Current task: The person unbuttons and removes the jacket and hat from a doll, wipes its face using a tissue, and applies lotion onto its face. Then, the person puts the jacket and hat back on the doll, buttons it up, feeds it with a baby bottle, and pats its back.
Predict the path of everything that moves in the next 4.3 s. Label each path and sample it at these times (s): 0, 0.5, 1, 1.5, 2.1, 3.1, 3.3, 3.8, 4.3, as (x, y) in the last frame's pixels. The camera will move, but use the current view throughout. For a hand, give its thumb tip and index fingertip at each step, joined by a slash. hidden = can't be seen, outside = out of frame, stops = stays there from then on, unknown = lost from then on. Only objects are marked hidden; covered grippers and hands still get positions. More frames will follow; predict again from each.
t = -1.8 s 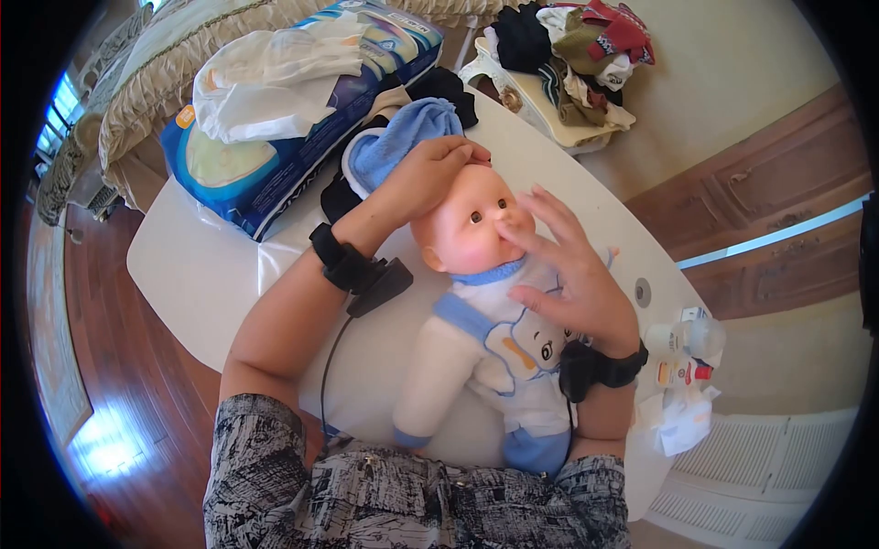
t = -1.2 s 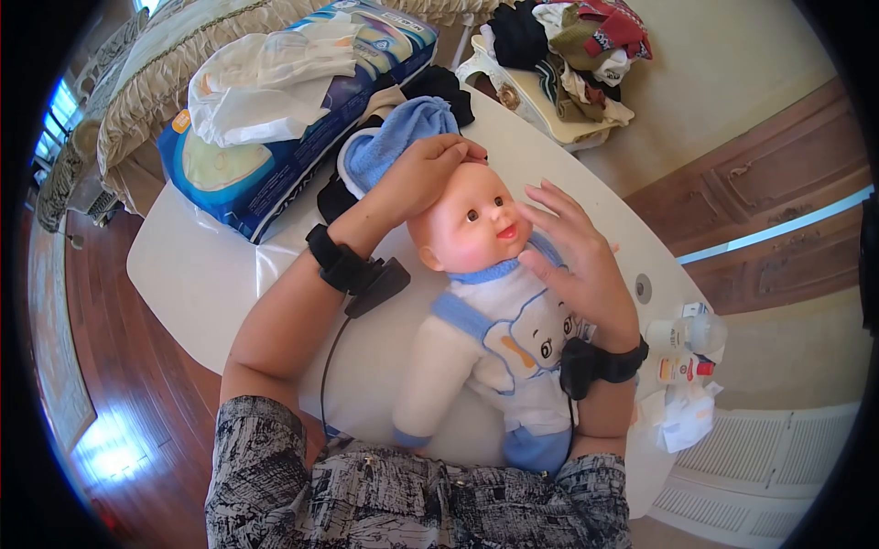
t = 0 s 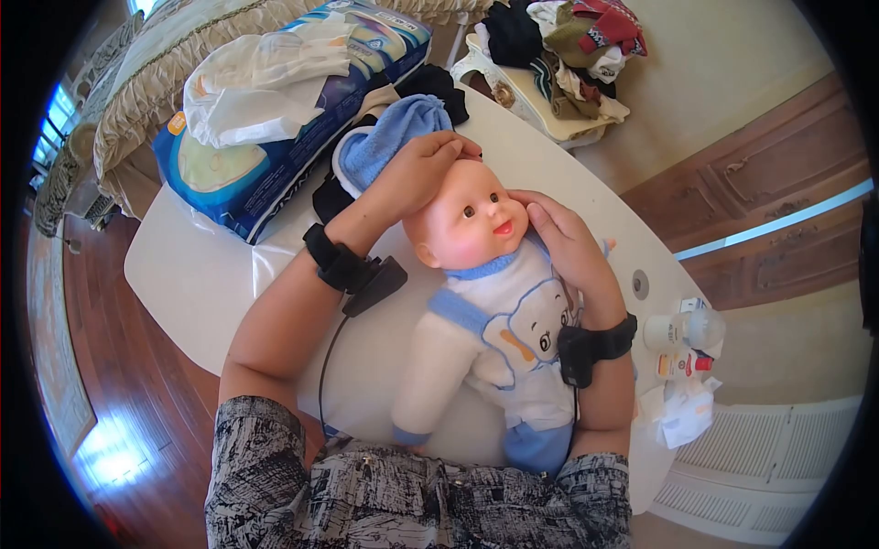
right hand: (529, 203)/(509, 197) (528, 200)/(514, 189) (513, 226)/(515, 191) (453, 298)/(433, 220) (518, 298)/(519, 274) (537, 258)/(529, 192) (520, 245)/(513, 187) (512, 238)/(522, 184) (522, 306)/(542, 242)

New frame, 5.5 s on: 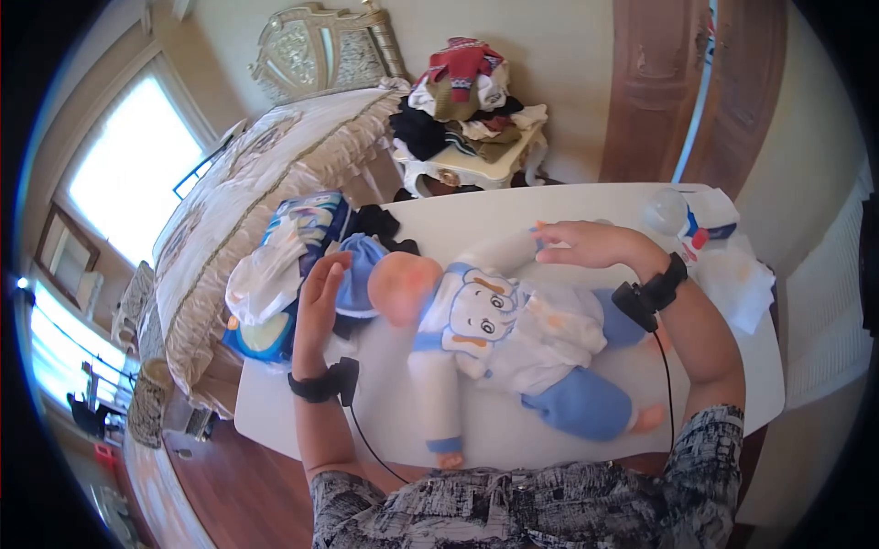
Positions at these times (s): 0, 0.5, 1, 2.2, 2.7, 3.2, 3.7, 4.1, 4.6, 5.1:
baby doll in blue and white romper: (515, 327) (515, 327) (510, 325) (517, 300) (520, 297) (516, 306) stops
blue baby hat with white brim: (357, 272) (357, 272) (357, 272) (357, 272) (357, 272) (372, 276) (325, 284) (327, 342) (315, 346) (296, 342)
black doll jacket with cream lapels: (375, 226) (375, 226) (375, 226) (375, 226) (375, 226) (375, 226) (375, 226) (375, 226) (375, 226) (390, 268)
left hand: (339, 265)/(352, 259) (395, 347)/(395, 340) (434, 352)/(430, 334) (458, 275)/(452, 260) (445, 270)/(444, 260) (352, 269)/(336, 241) (307, 253)/(309, 227) (338, 308)/(339, 298) (323, 300)/(322, 298) (332, 301)/(329, 298)
right hand: (540, 261)/(535, 237) (523, 268)/(492, 240) (510, 279)/(504, 250) (534, 262)/(522, 243) (543, 255)/(543, 240) (548, 257)/(556, 240) (550, 261)/(553, 243) (551, 254)/(551, 222) (394, 287)/(371, 269) (339, 259)/(349, 257)

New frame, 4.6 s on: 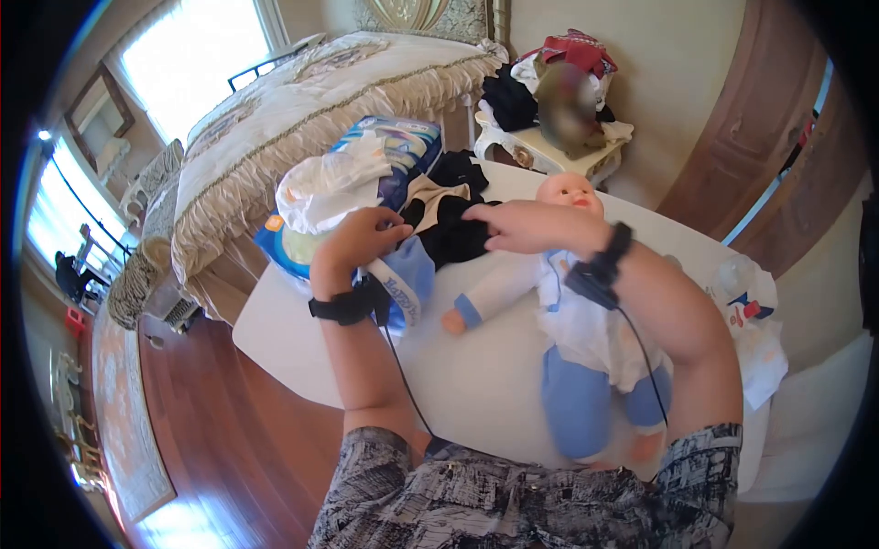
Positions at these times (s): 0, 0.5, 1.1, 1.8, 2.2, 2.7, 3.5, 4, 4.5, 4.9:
black doll jacket with cream lapels: (446, 217) (452, 223) (466, 178) (436, 198) (468, 168) (577, 262) (678, 197) (702, 170) (671, 232) (654, 222)
left hand: (407, 231)/(401, 229) (418, 236)/(410, 231) (419, 212)/(416, 209) (351, 162)/(352, 145) (269, 195)/(255, 171) (336, 173)/(337, 143) (565, 99)/(586, 69) (650, 87)/(655, 83) (659, 214)/(672, 180) (640, 163)/(627, 163)
right hand: (491, 244)/(470, 218) (434, 194)/(442, 197) (463, 80)/(469, 74) (480, 175)/(472, 161) (507, 122)/(495, 90) (632, 264)/(582, 201) (744, 128)/(733, 124) (735, 137)/(741, 128) (668, 198)/(675, 184) (644, 270)/(639, 282)

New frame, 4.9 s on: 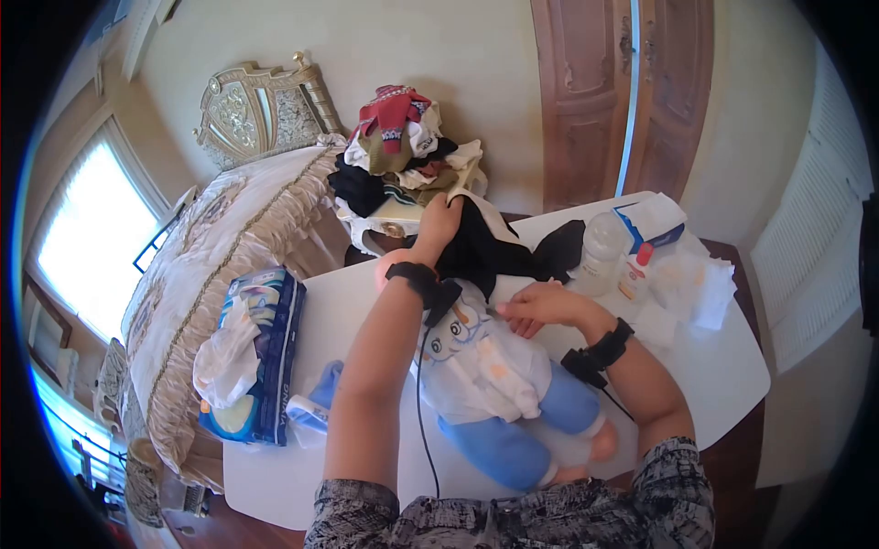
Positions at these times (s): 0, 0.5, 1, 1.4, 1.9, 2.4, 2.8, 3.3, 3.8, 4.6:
baby doll in blue and white romper: (481, 360) (479, 361) (486, 361) (480, 359) (465, 363) (461, 360) (465, 363) (467, 365) (464, 361) (457, 367)
black doll jacket with cream lapels: (492, 250) (511, 256) (513, 239) (546, 237) (519, 252) (502, 264) (489, 269) (492, 266) (483, 276) (462, 280)
left hand: (459, 196)/(450, 203) (486, 244)/(499, 233) (498, 221)/(491, 218) (522, 228)/(527, 205) (467, 299)/(478, 287) (446, 293)/(464, 292) (430, 297)/(443, 281) (459, 289)/(458, 246) (445, 288)/(447, 248) (395, 294)/(407, 287)
right hand: (502, 305)/(513, 312) (534, 275)/(523, 281) (523, 257)/(534, 247) (505, 240)/(505, 228) (509, 244)/(504, 239) (483, 269)/(485, 258) (496, 294)/(491, 277) (478, 309)/(474, 287) (503, 253)/(502, 253) (500, 217)/(493, 224)

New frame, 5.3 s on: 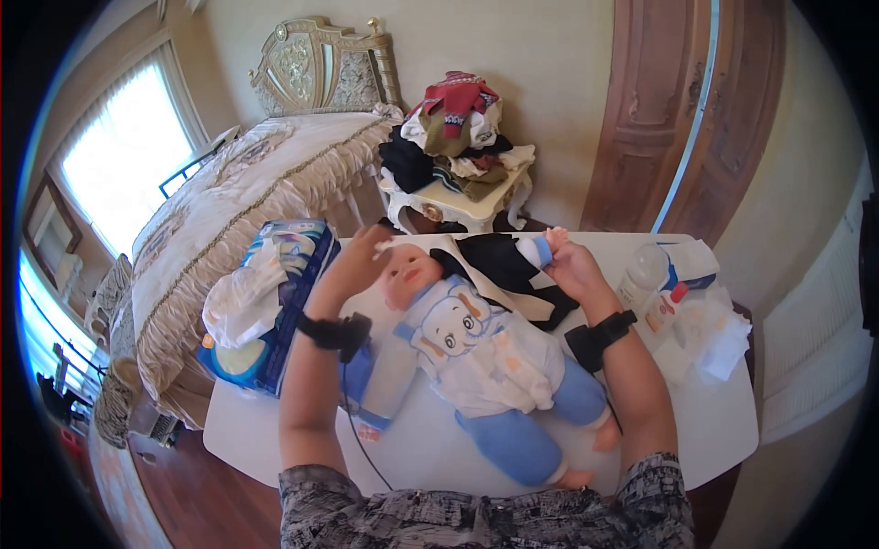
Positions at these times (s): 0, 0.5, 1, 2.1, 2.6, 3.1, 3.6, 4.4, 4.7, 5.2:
baby doll in blue and white romper: (483, 354) (484, 348) (479, 351) (492, 365) (493, 362) (481, 345) (480, 344) (467, 330) (465, 325) (411, 331)
black doll jacket with cream lapels: (501, 272) (485, 265) (504, 273) (521, 290) (536, 288) (519, 284) (519, 284) (519, 284) (519, 284) (403, 307)
left hand: (393, 257)/(393, 241) (409, 335)/(416, 324) (418, 346)/(427, 310) (379, 293)/(400, 291) (393, 334)/(416, 336) (388, 297)/(413, 310) (397, 313)/(399, 282) (393, 305)/(392, 299) (396, 308)/(396, 303) (372, 285)/(381, 279)
right hand: (555, 243)/(548, 229) (508, 266)/(498, 254) (482, 244)/(469, 254) (477, 275)/(465, 287) (483, 291)/(471, 303) (487, 315)/(475, 328) (497, 323)/(484, 336) (514, 314)/(519, 314) (394, 373)/(359, 355) (389, 289)/(379, 257)

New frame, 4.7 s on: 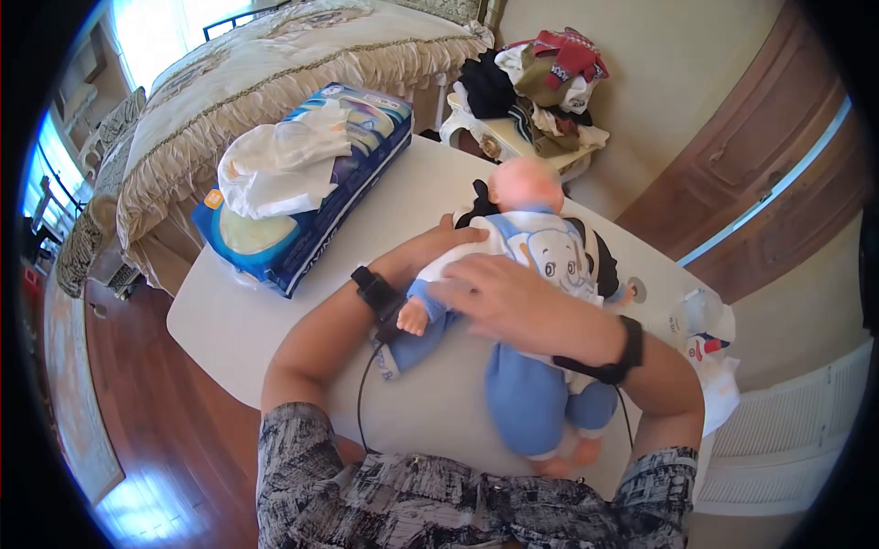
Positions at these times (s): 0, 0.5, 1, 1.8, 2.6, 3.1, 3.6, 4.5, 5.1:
baby doll in blue and white romper: (540, 288) (525, 284) (554, 295) (564, 308) (552, 305) (533, 306) (533, 312) (538, 312) (542, 308)
blue baby hat with white brim: (412, 343) (412, 343) (412, 343) (391, 310) (346, 265) stops
black doll jacket with cream lapels: (593, 258) (483, 240) (469, 254) (475, 272) (470, 267) (469, 273) (504, 250) (551, 191) (518, 216)
left hand: (476, 239)/(467, 232) (455, 201)/(463, 199) (400, 172)/(411, 184) (380, 278)/(389, 271) (446, 188)/(450, 187) (449, 167)/(452, 174) (491, 204)/(492, 193) (491, 222)/(500, 212) (476, 178)/(473, 176)
right hand: (477, 322)/(448, 289) (518, 224)/(524, 184) (549, 217)/(555, 176) (537, 239)/(541, 183) (485, 203)/(484, 170) (455, 217)/(462, 216) (470, 207)/(462, 207) (488, 188)/(487, 178) (479, 197)/(476, 186)

